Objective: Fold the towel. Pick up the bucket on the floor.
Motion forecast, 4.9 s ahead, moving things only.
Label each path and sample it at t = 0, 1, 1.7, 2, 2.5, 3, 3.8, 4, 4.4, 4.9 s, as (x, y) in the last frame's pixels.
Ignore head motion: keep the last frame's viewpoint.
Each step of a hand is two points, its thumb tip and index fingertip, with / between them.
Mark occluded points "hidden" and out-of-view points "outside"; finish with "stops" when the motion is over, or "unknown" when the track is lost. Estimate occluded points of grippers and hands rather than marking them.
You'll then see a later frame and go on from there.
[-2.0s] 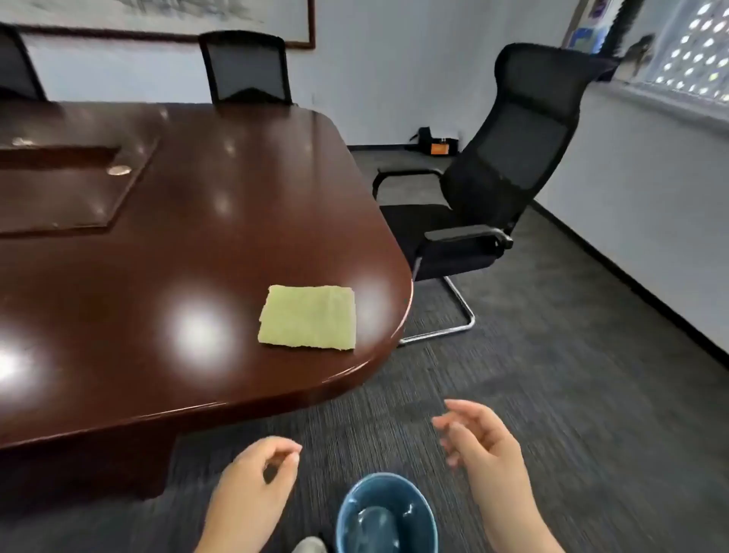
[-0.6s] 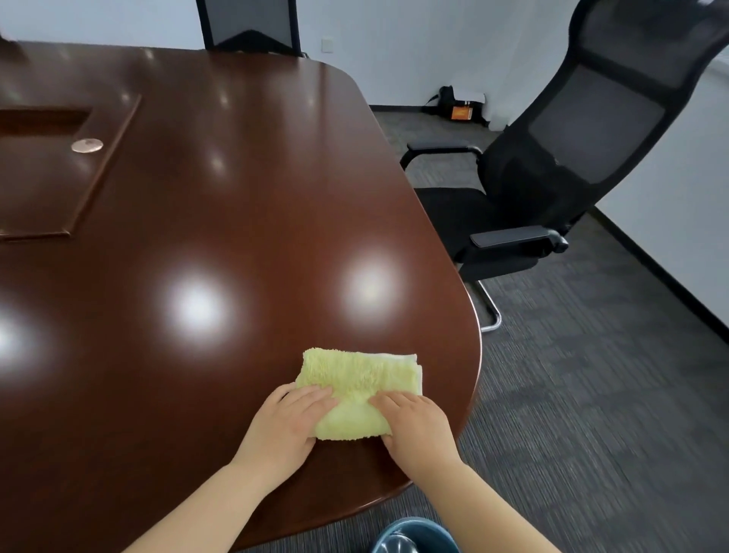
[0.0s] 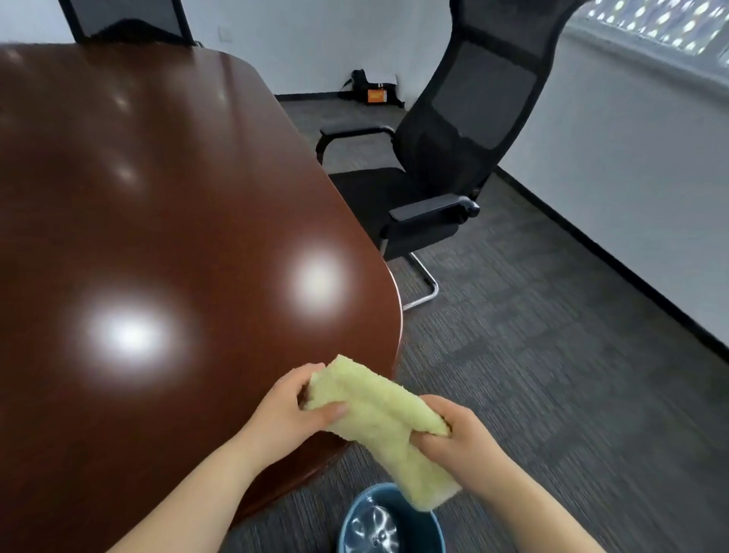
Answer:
yellow-green towel: (379, 422) outside outside outside outside outside outside outside outside outside
blue plastic bucket: (390, 527) (390, 527) (390, 527) (390, 527) (390, 527) (390, 527) (394, 536) (418, 538) (416, 544) (421, 548)
left hand: (347, 406)/(341, 374) outside outside outside outside outside outside outside outside outside
right hand: (412, 433)/(394, 417) outside outside outside outside outside outside outside outside outside

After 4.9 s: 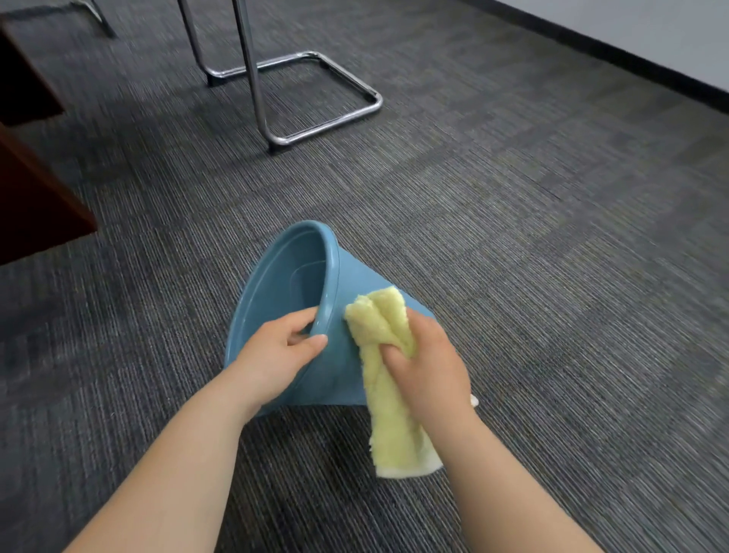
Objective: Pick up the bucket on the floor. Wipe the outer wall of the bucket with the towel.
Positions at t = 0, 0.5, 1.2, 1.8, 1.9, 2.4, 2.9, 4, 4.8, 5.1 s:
yellow-green towel: (391, 382) (383, 378) (393, 391) (390, 398) (373, 399) (386, 399) (397, 397) (433, 409) (327, 393) (356, 385)
left hand: (328, 331)/(345, 302) (305, 336)/(325, 315) (296, 321)/(309, 310) (287, 326)/(299, 319) (285, 324)/(297, 318) (287, 323)/(298, 317) (289, 318)/(300, 317) (285, 326)/(299, 321) (281, 315)/(300, 311) (279, 321)/(300, 310)
right hand: (384, 339)/(390, 306) (382, 336)/(385, 312) (394, 352)/(402, 329) (393, 357)/(400, 330) (372, 358)/(379, 325) (387, 359)/(393, 335) (397, 360)/(400, 340) (432, 374)/(432, 367) (318, 349)/(330, 321) (352, 345)/(363, 318)

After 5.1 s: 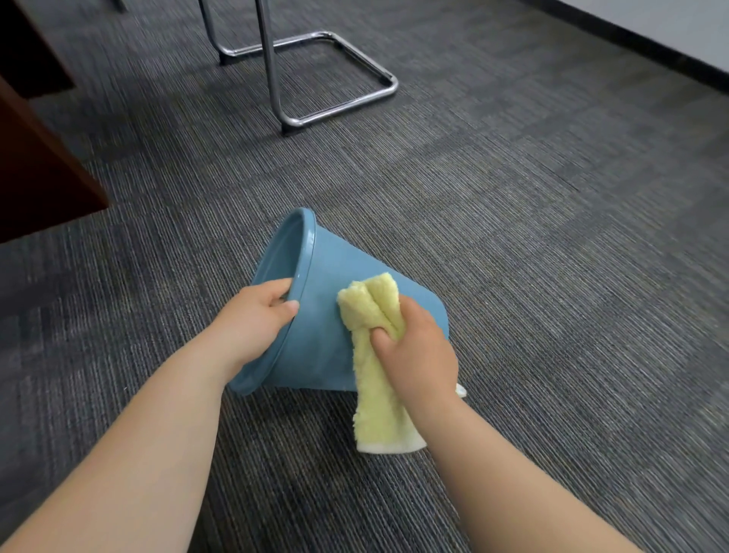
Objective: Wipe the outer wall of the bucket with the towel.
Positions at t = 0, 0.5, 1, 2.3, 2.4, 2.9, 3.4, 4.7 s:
yellow-green towel: (377, 364) (379, 361) (409, 369) (416, 378) (429, 382) (447, 389) (449, 388) (459, 364)
left hand: (301, 296)/(325, 284) (310, 287)/(328, 273) (307, 285)/(322, 281) (283, 286)/(292, 264) (283, 287)/(292, 265) (281, 285)/(288, 262) (277, 284)/(284, 263) (307, 305)/(299, 247)
right hand: (375, 323)/(385, 298) (377, 320)/(387, 297) (407, 330)/(416, 315) (413, 344)/(414, 328) (430, 348)/(431, 335) (451, 355)/(450, 348) (454, 353)/(451, 346) (462, 328)/(464, 327)

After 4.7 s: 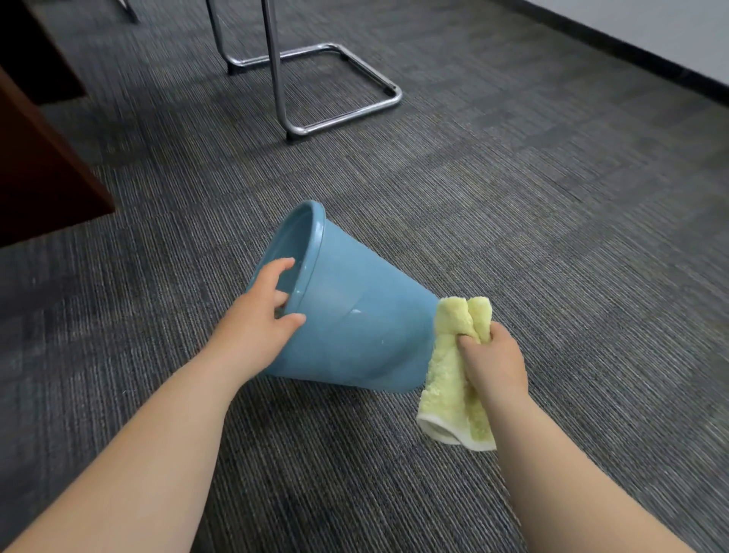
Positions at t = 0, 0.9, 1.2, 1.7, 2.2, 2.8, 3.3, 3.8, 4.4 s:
yellow-green towel: (458, 373) (380, 364) (402, 361) (398, 366) (400, 381) (380, 391) (384, 392) (393, 398) (422, 395)
blue plastic bucket: (344, 308) (331, 333) (331, 330) (323, 329) (317, 330) (310, 330) (309, 328) (301, 330) (296, 332)
left hand: (305, 311)/(299, 253) (312, 299)/(326, 259) (312, 299)/(330, 257) (301, 294)/(312, 252) (285, 291)/(292, 249) (270, 287)/(275, 251) (264, 283)/(266, 249) (254, 288)/(251, 253) (240, 290)/(236, 257)
right hand: (461, 336)/(463, 335) (362, 321)/(362, 284) (395, 321)/(399, 295) (391, 327)/(394, 311) (390, 340)/(393, 323) (369, 347)/(371, 326) (370, 348)/(369, 324) (374, 355)/(374, 327) (411, 358)/(410, 342)

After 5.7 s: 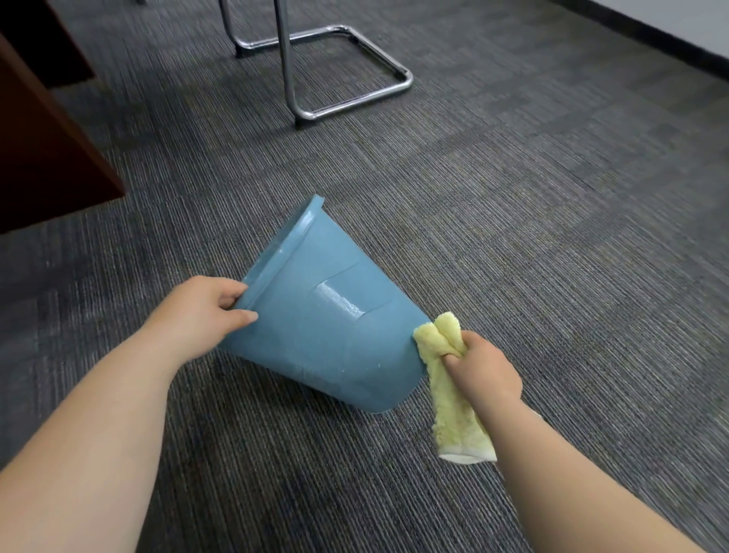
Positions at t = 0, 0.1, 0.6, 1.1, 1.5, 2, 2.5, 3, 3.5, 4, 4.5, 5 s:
yellow-green towel: (451, 389) (456, 381) (405, 313) (410, 324) (390, 342) (399, 350) (396, 361) (413, 368) (414, 371) (420, 371) (439, 377) (432, 370)
blue plastic bucket: (325, 311) (337, 308) (347, 298) (350, 297) (346, 295) (340, 296) (337, 298) (334, 298) (331, 298) (329, 298) (328, 299) (334, 296)
left hand: (256, 315)/(273, 302) (278, 304)/(293, 290) (318, 274)/(314, 255) (316, 281)/(329, 245) (306, 277)/(317, 243) (293, 277)/(301, 242) (283, 277)/(290, 241) (279, 275)/(284, 240) (275, 275)/(277, 240) (278, 275)/(278, 239) (276, 274)/(274, 238) (295, 279)/(297, 226)
right hand: (450, 352)/(449, 349) (457, 346)/(455, 342) (399, 275)/(405, 253) (404, 288)/(405, 268) (373, 304)/(372, 274) (388, 314)/(387, 286) (385, 330)/(372, 297) (401, 337)/(392, 307) (402, 339)/(396, 312) (414, 335)/(407, 323) (438, 344)/(432, 334) (430, 338)/(427, 332)

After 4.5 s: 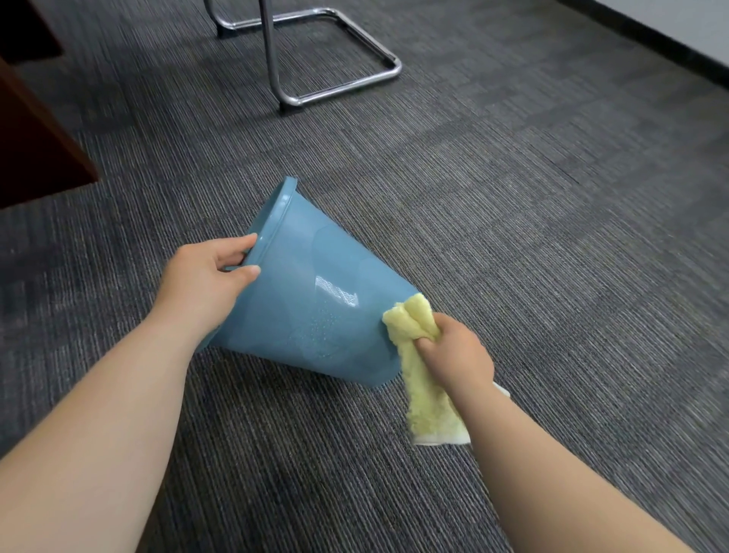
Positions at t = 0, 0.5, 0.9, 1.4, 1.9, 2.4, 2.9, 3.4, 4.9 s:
yellow-green towel: (424, 369) (416, 363) (433, 374) (441, 384) (453, 342) (383, 312) (373, 331) (370, 344) (377, 362)
blue plastic bucket: (310, 291) (315, 287) (325, 289) (333, 284) (336, 271) (322, 261) (325, 262) (328, 267) (328, 270)
left hand: (255, 264)/(253, 226) (275, 270)/(277, 214) (255, 309)/(270, 219) (257, 319)/(262, 281) (300, 284)/(297, 239) (302, 289)/(320, 237) (277, 286)/(298, 236) (282, 281)/(293, 257) (280, 278)/(286, 255)
right hand: (423, 336)/(417, 327) (415, 330)/(412, 324) (434, 340)/(432, 342) (439, 348)/(436, 345) (456, 304)/(464, 297) (376, 273)/(382, 256) (363, 291)/(367, 265) (357, 305)/(355, 272) (365, 323)/(366, 289)

